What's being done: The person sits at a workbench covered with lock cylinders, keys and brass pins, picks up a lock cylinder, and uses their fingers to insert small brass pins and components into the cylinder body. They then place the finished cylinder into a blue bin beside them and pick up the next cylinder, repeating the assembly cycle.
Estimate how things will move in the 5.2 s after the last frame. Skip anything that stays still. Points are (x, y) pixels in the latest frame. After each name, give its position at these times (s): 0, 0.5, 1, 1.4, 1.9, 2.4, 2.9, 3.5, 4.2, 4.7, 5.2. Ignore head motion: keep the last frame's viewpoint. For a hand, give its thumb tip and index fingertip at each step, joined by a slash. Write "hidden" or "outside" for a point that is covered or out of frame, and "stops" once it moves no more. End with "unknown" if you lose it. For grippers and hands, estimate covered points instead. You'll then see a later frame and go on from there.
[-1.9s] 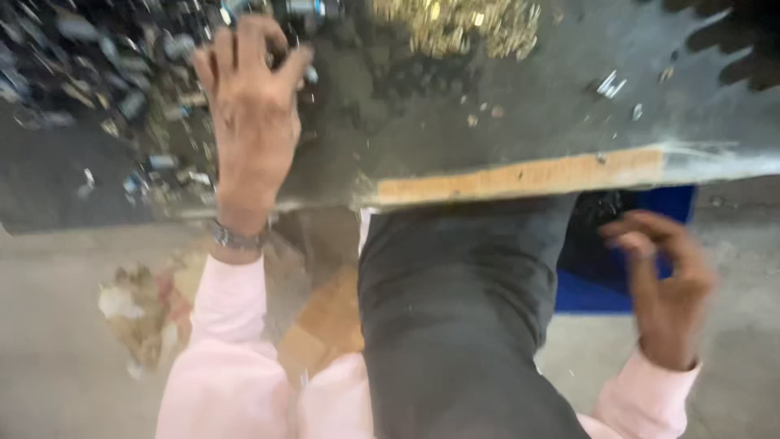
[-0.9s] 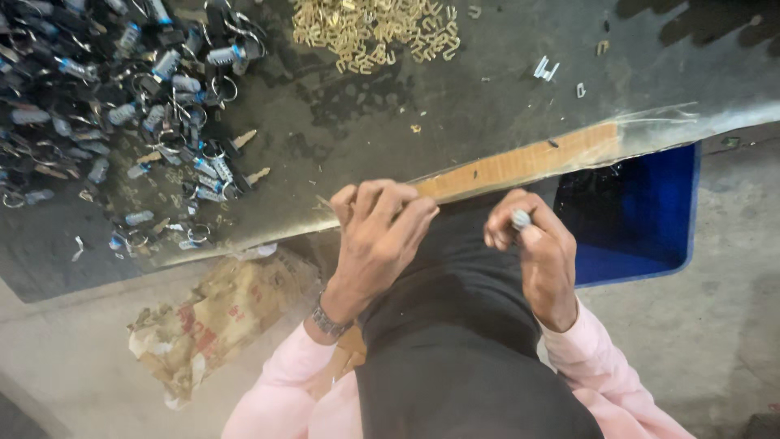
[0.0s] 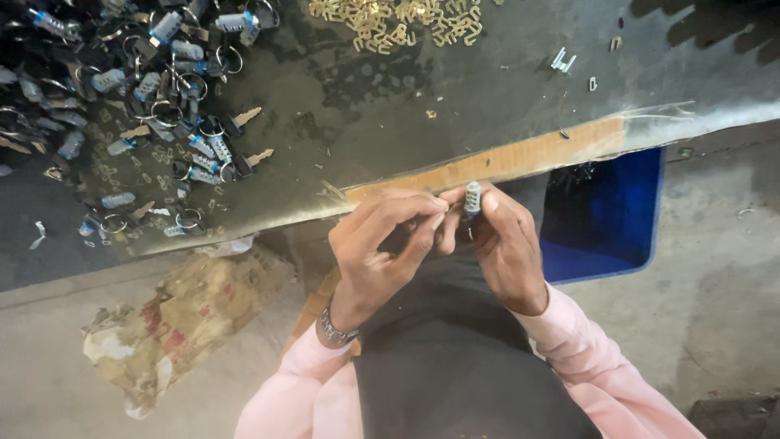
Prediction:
lock cylinder with keys: (472, 200) (440, 211) (387, 241) (339, 250) (283, 229) (306, 188) (336, 187) (434, 205) (462, 213) hidden hidden
black tubular lock housing: hidden hidden hidden hidden hidden hidden outside (481, 195) (491, 208) (513, 215) hidden
left hand: (436, 214)/(431, 203) (417, 217)/(408, 211) (368, 245)/(352, 219) (329, 258)/(327, 236) (304, 245)/(291, 204) (288, 205)/(315, 175) (319, 211)/(358, 207) (421, 213)/(433, 205) (444, 223)/(436, 214) (487, 250)/(503, 228) (250, 162)/(245, 144)
right hand: (491, 198)/(445, 202) (457, 218)/(446, 208) (408, 239)/(407, 232) (356, 240)/(366, 239) outside outside (538, 4)/outside (504, 198)/(504, 168) (507, 188)/(507, 192) (523, 193)/(522, 210) (490, 330)/(473, 329)

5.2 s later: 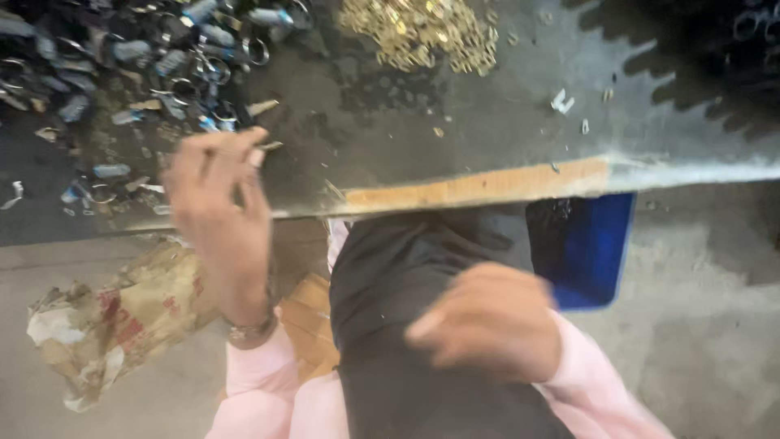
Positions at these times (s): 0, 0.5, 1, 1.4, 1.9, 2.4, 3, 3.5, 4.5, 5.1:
lock cylinder with keys: hidden hidden hidden hidden (373, 129) (473, 172) (502, 214) (462, 212) (457, 220) (457, 238)
left hand: (261, 157)/(260, 139) (266, 181)/(263, 158) (258, 171)/(249, 145) (230, 153)/(240, 139) (353, 197)/(358, 197) (415, 132)/(399, 72) (426, 220)/(404, 150) (413, 216)/(405, 209) (443, 218)/(441, 208) (447, 243)/(452, 224)
right hand: (473, 346)/(456, 345) outside (416, 273)/(392, 270) (385, 262)/(368, 258) (436, 211)/(371, 210) (469, 203)/(440, 197) (501, 229)/(475, 228) (465, 226)/(456, 198) (452, 240)/(463, 223) (481, 248)/(497, 217)

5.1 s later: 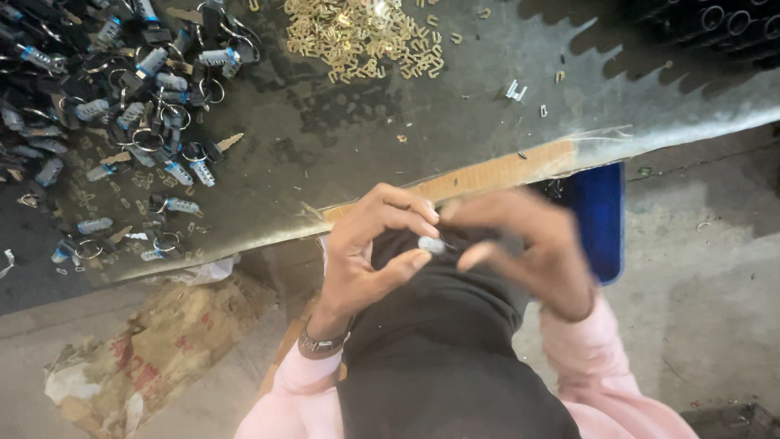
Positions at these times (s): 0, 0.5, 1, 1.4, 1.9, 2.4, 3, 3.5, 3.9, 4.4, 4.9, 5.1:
lock cylinder with keys: (431, 245) (398, 204) (381, 200) (400, 194) (368, 207) (343, 215) (494, 242) (438, 219) (432, 226) (429, 226) (420, 264) (449, 230)
small brass U-shaped clip: hidden hidden hidden hidden hidden (397, 168) (397, 168) (397, 168) (397, 168) (397, 168) (397, 168) (406, 183)
left hand: (425, 250)/(426, 231) (404, 209)/(401, 190) (391, 212)/(373, 201) (386, 221)/(362, 210) (384, 208)/(364, 207) (371, 228)/(350, 225) (417, 235)/(399, 183) (390, 233)/(385, 226) (419, 226)/(412, 218) (419, 229)/(409, 225) (409, 214)/(395, 193) (417, 218)/(400, 183)
right hand: (461, 250)/(472, 217) (580, 51)/(594, 30) (435, 212)/(397, 179) (430, 215)/(390, 193) (445, 224)/(391, 188) (445, 235)/(400, 203) (486, 267)/(481, 235) (447, 232)/(436, 224) (441, 236)/(439, 232) (436, 238)/(433, 231) (428, 272)/(429, 256) (452, 240)/(445, 233)

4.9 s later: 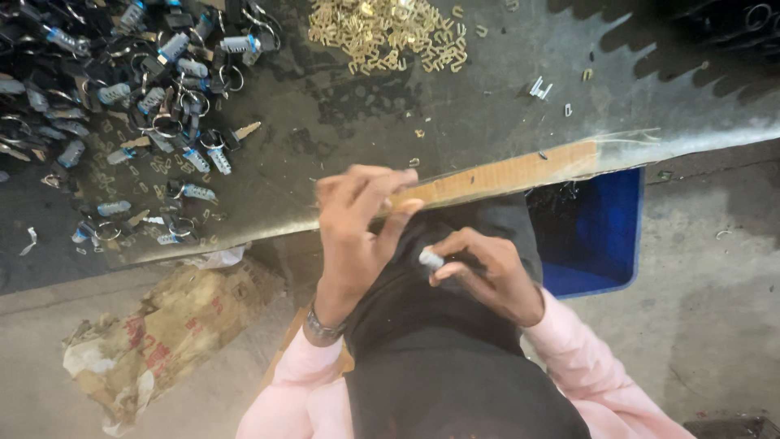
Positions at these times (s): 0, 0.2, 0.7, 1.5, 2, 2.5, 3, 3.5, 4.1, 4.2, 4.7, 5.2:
lock cylinder with keys: (431, 259) (463, 226) (459, 218) (462, 230) (417, 229) (399, 188) (417, 229) (445, 232) hidden hidden hidden hidden
black tubular lock housing: hidden hidden hidden hidden hidden (539, 37) (487, 222) (475, 232) hidden hidden hidden hidden
lock cylinder with keys: (239, 44) (239, 44) (239, 44) (239, 44) (239, 44) (239, 44) (239, 44) (239, 44) (239, 44) (239, 44) (281, 50) (318, 56)
small brass U-shaped clip: (414, 162) (423, 177) (447, 220) hidden hidden hidden hidden hidden hidden hidden hidden hidden
left hand: (423, 209)/(410, 187) (431, 212)/(415, 177) (432, 230)/(427, 221) (449, 233)/(442, 215) (431, 239)/(420, 216) (388, 204)/(406, 178) (403, 230)/(413, 225) (432, 236)/(423, 225) (465, 276)/(465, 228) (425, 232)/(414, 197) (250, 64)/(235, 35) (290, 85)/(279, 46)
right hand: (440, 267)/(441, 251) (465, 236)/(459, 228) (467, 233)/(464, 224) (460, 243)/(468, 233) (583, 31)/(595, 10) (532, 68)/(547, 27) (495, 231)/(470, 208) (491, 216)/(487, 218) (527, 225)/(528, 229) (568, 211)/(580, 211) (461, 240)/(464, 225) (407, 237)/(410, 209)

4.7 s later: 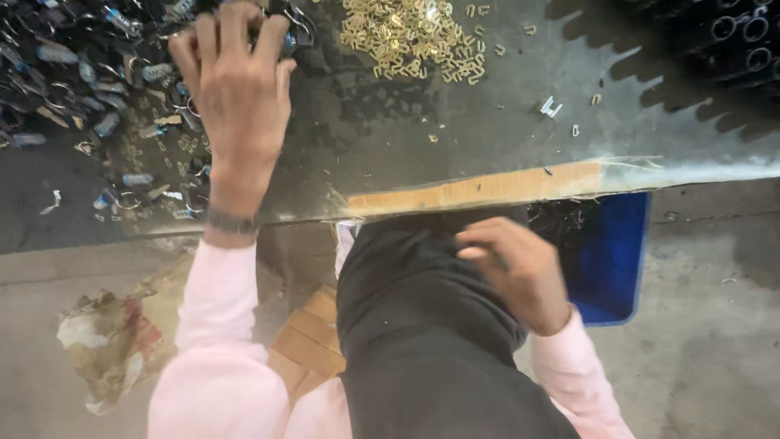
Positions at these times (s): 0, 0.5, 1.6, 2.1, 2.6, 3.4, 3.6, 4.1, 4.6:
lock cylinder with keys: (317, 53) (350, 62) (475, 235) (470, 246) (465, 237) (454, 232) (452, 233) (450, 232) (453, 239)
left hand: (285, 65)/(276, 37) (320, 87)/(315, 50) (411, 124)/(399, 62) (427, 180)/(419, 126) (425, 222)/(426, 203) (424, 231)/(423, 218) (432, 233)/(429, 218) (434, 228)/(430, 221) (440, 236)/(436, 218)
right hand: (465, 251)/(469, 236) (413, 240)/(419, 212) (473, 245)/(450, 235) (480, 255)/(453, 253) (462, 248)/(458, 231) (462, 240)/(446, 230) (468, 238)/(451, 226) (462, 244)/(458, 233) (460, 247)/(456, 241)

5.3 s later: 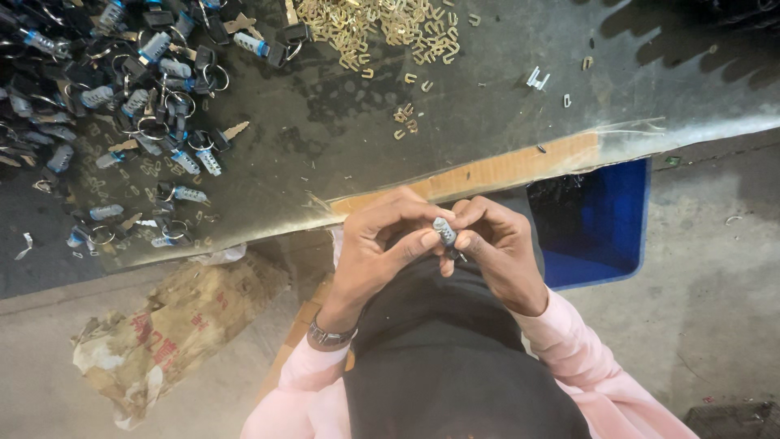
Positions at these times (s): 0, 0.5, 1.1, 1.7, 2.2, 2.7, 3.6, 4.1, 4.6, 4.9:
lock cylinder with keys: (445, 233) (436, 243) (415, 211) (405, 206) (431, 227) (448, 232) hidden hidden hidden hidden
black tubular lock housing: hidden hidden hidden (534, 197) (473, 215) (475, 230) hidden hidden hidden hidden
lock cylinder with keys: (250, 44) (250, 44) (250, 44) (250, 44) (250, 44) (250, 44) (250, 44) (259, 77) (486, 185) (483, 194)
left hand: (434, 236)/(447, 216) (431, 255)/(434, 233) (397, 221)/(425, 197) (400, 223)/(415, 220) (422, 238)/(429, 236) (430, 239)/(426, 230) (241, 139)/(231, 116) (257, 82)/(247, 75) (421, 188)/(392, 126) (408, 216)/(404, 197)
right hand: (456, 236)/(454, 231) (512, 204)/(517, 187) outside (548, 209)/(523, 184) (493, 190)/(486, 188) (482, 206)/(489, 209) (630, 207)/(646, 190) (412, 238)/(415, 212) (469, 189)/(467, 184) (486, 209)/(469, 197)

